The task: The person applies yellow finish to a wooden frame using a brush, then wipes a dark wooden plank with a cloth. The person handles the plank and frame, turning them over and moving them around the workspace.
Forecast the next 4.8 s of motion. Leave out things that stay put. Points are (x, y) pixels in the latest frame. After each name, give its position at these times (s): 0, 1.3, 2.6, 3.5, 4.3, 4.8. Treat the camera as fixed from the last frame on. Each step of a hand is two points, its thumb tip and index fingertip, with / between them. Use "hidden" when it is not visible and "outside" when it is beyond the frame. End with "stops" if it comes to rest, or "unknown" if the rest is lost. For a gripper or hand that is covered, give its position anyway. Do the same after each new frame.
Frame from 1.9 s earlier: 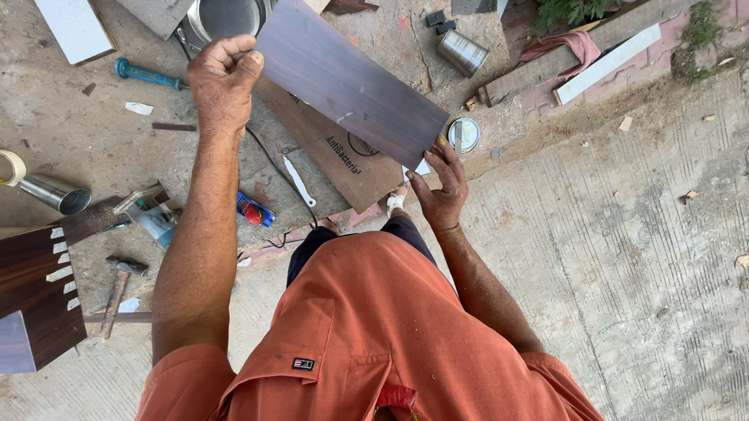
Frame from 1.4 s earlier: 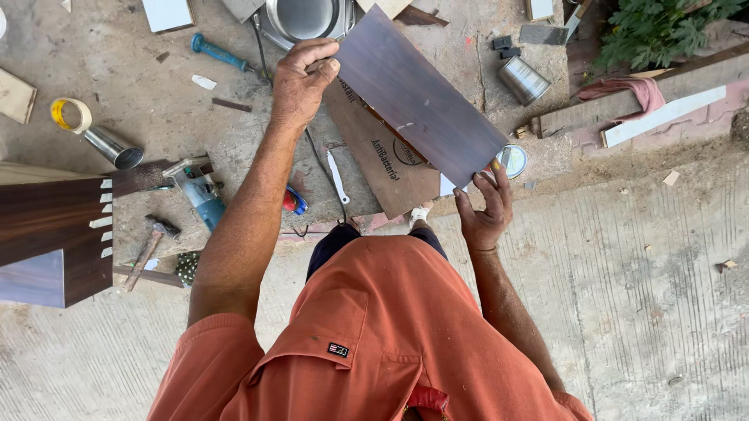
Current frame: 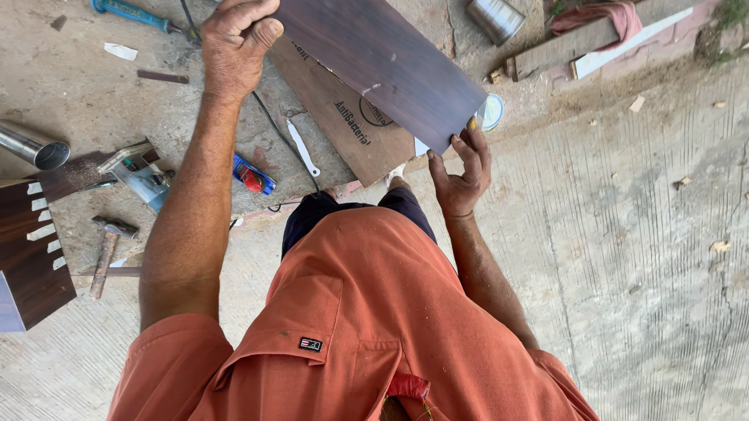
wooden drawer with dark laminate front: (380, 64) (379, 53) (395, 61) (349, 55) (370, 85) (364, 75)
left hand: (282, 27)/(274, 5) (284, 35)/(281, 9) (395, 6)/outside (473, 88)/(480, 59) outside (369, 4)/outside
right hand: (434, 152)/(453, 140) (438, 153)/(458, 136) (403, 167)/(431, 103) (379, 182)/(379, 170) (393, 162)/(410, 110) (414, 126)/(429, 79)

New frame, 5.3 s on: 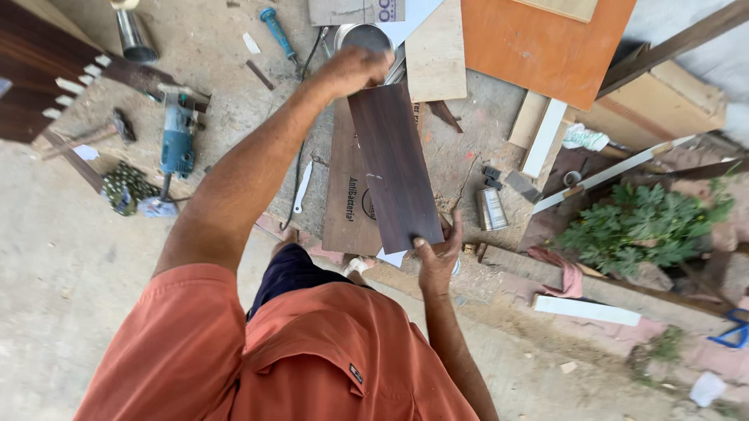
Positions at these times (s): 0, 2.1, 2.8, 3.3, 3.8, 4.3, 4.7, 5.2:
wooden drawer with dark laminate front: (396, 166) (373, 160) (381, 154) (384, 146) (380, 145) (379, 135) (380, 145) (393, 169)
hammer with wooden handle: (91, 137) hidden (281, 62) (311, 63) (337, 65) (333, 63) (346, 89) (350, 128)
left hand: (392, 58)/(378, 74) (132, 118)/(130, 111) (345, 89)/(353, 65) (367, 83)/(380, 67) (385, 83)/(401, 63) (390, 92)/(404, 74) (389, 111)/(401, 93) (397, 146)/(416, 132)
right hand: (415, 238)/(455, 211) (397, 178)/(426, 154) (380, 169)/(423, 157) (375, 164)/(420, 152) (373, 161)/(419, 149) (372, 155)/(418, 144) (370, 154)/(420, 143) (395, 213)/(458, 223)

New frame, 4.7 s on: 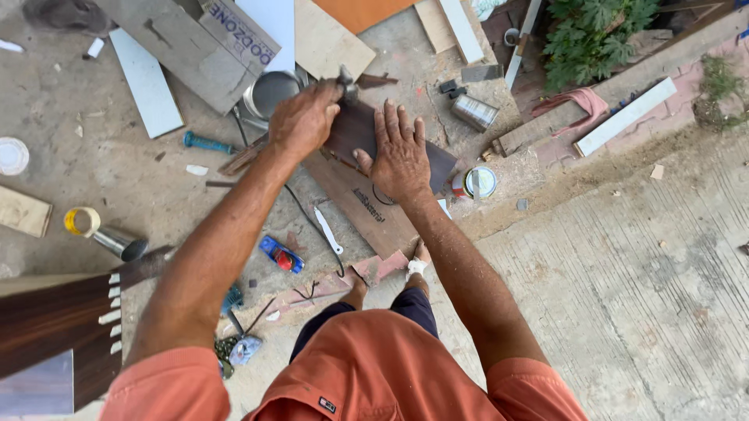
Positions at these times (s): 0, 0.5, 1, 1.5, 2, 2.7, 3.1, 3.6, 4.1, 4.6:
wooden drawer with dark laminate front: (355, 138) (381, 146) (357, 129) (365, 128) (380, 138) (374, 137) (378, 135) (383, 132) (379, 131) (377, 131)
hammer with wooden handle: (293, 119) (318, 143) (368, 157) (389, 158) (379, 191) (365, 210) (324, 189) (278, 165) (258, 153) (261, 130)
left hand: (336, 107)/(333, 86) (368, 125)/(371, 101) (410, 157)/(409, 131) (435, 166)/(440, 135) (414, 193)/(418, 162) (398, 208)/(400, 178) (365, 177)/(360, 146) (314, 141)/(300, 115) (295, 119)/(281, 98) (291, 105)/(285, 88)
right hand: (354, 152)/(381, 107) (414, 177)/(468, 136) (417, 172)/(484, 144) (414, 167)/(482, 144) (454, 148)/(452, 126) (450, 143)/(454, 125) (458, 141)/(456, 124) (461, 139)/(459, 125) stops

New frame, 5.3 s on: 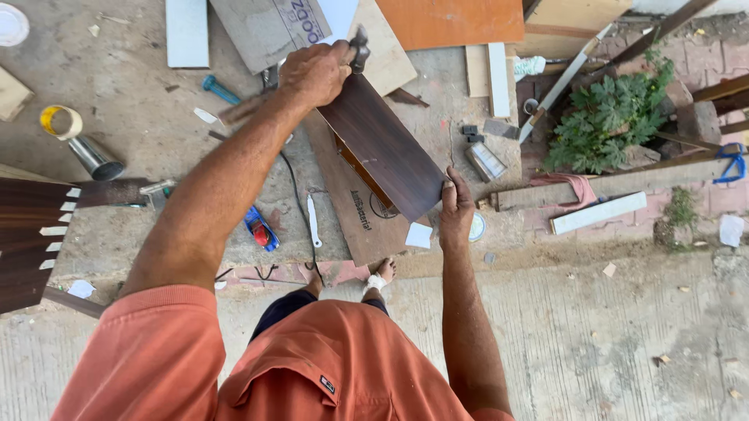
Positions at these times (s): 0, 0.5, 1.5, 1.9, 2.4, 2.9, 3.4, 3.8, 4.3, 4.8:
wooden drawer with dark laminate front: (380, 146) (387, 158) (379, 136) (376, 137) (372, 141) (380, 143) (386, 140) (381, 141) (380, 144) (370, 130)
hammer with wooden handle: (302, 82) (339, 121) (397, 192) (375, 215) (354, 234) (309, 177) (276, 126) (275, 95) (309, 77) (357, 144)
left hand: (354, 68)/(347, 50) (385, 126)/(384, 107) (439, 187)/(436, 161) (415, 210)/(413, 182) (395, 234)/(396, 204) (355, 166)/(348, 149) (322, 108)/(311, 84) (319, 87)/(313, 72) (355, 56)/(346, 41) (407, 145)/(403, 132)
right hand: (448, 183)/(449, 170) (442, 184)/(444, 169) (480, 177)/(449, 158) (438, 178)/(445, 157) (434, 180)/(445, 158) (442, 178)/(454, 156) (452, 174)/(460, 156) (456, 175)/(462, 157) (447, 174)/(456, 154) (448, 175)/(448, 159)

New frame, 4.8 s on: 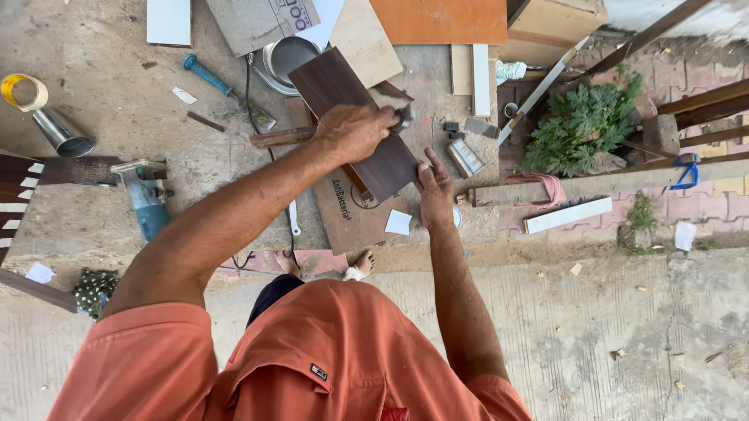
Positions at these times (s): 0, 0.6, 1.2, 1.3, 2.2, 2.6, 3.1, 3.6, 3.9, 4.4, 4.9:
wooden drawer with dark laminate front: (351, 117) (344, 117) (345, 126) (346, 127) (357, 173) (348, 183) (353, 195) (352, 183) (354, 181) (358, 180) (340, 173)
hammer with wooden handle: (337, 129) (338, 187) (203, 248) (200, 250) (200, 246) stops
left hand: (386, 133)/(383, 120) (391, 193)/(394, 164) (213, 215)/(195, 209) (204, 216)/(187, 213) (236, 255)/(202, 253) (250, 262)/(222, 255) (317, 250)/(319, 252) (347, 230)/(342, 231) (339, 241)/(335, 239) (295, 265)/(287, 262) (111, 208)/(116, 202)
right hand: (426, 166)/(427, 150) (445, 161)/(424, 149) (338, 167)/(360, 99) (343, 164)/(365, 94) (393, 210)/(421, 186) (384, 223)/(401, 203) (394, 219)/(405, 208) (416, 188)/(421, 171) (411, 203)/(426, 177) (394, 185)/(420, 156) (305, 214)/(305, 193)

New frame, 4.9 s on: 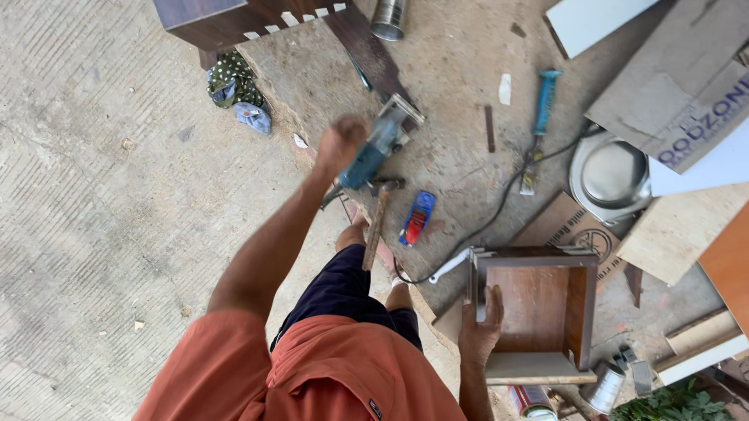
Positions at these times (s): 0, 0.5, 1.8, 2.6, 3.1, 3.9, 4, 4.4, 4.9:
teal electric trim router: (380, 143) (380, 143) (454, 143) (467, 133) (435, 151) stops
narrow dark laminate strip: (369, 56) (369, 56) (369, 56) (406, 116) (453, 270) (486, 344) (479, 344) (530, 349) (527, 348)
left hand: (355, 118)/(363, 115) (360, 44)/(356, 62) (447, 148)/(454, 123) (418, 193)/(427, 186) (440, 347)/(464, 344) (409, 339)/(425, 327) (419, 327)/(426, 309) (485, 367)/(489, 337) (468, 354)/(473, 335)
right hand: (469, 304)/(489, 288) (426, 239)/(442, 220) (485, 156)/(520, 133) (444, 172)/(453, 149) (504, 258)/(477, 225) (547, 362)/(539, 340) (538, 361)/(532, 342) (579, 365)/(569, 345) (600, 369)/(615, 360)

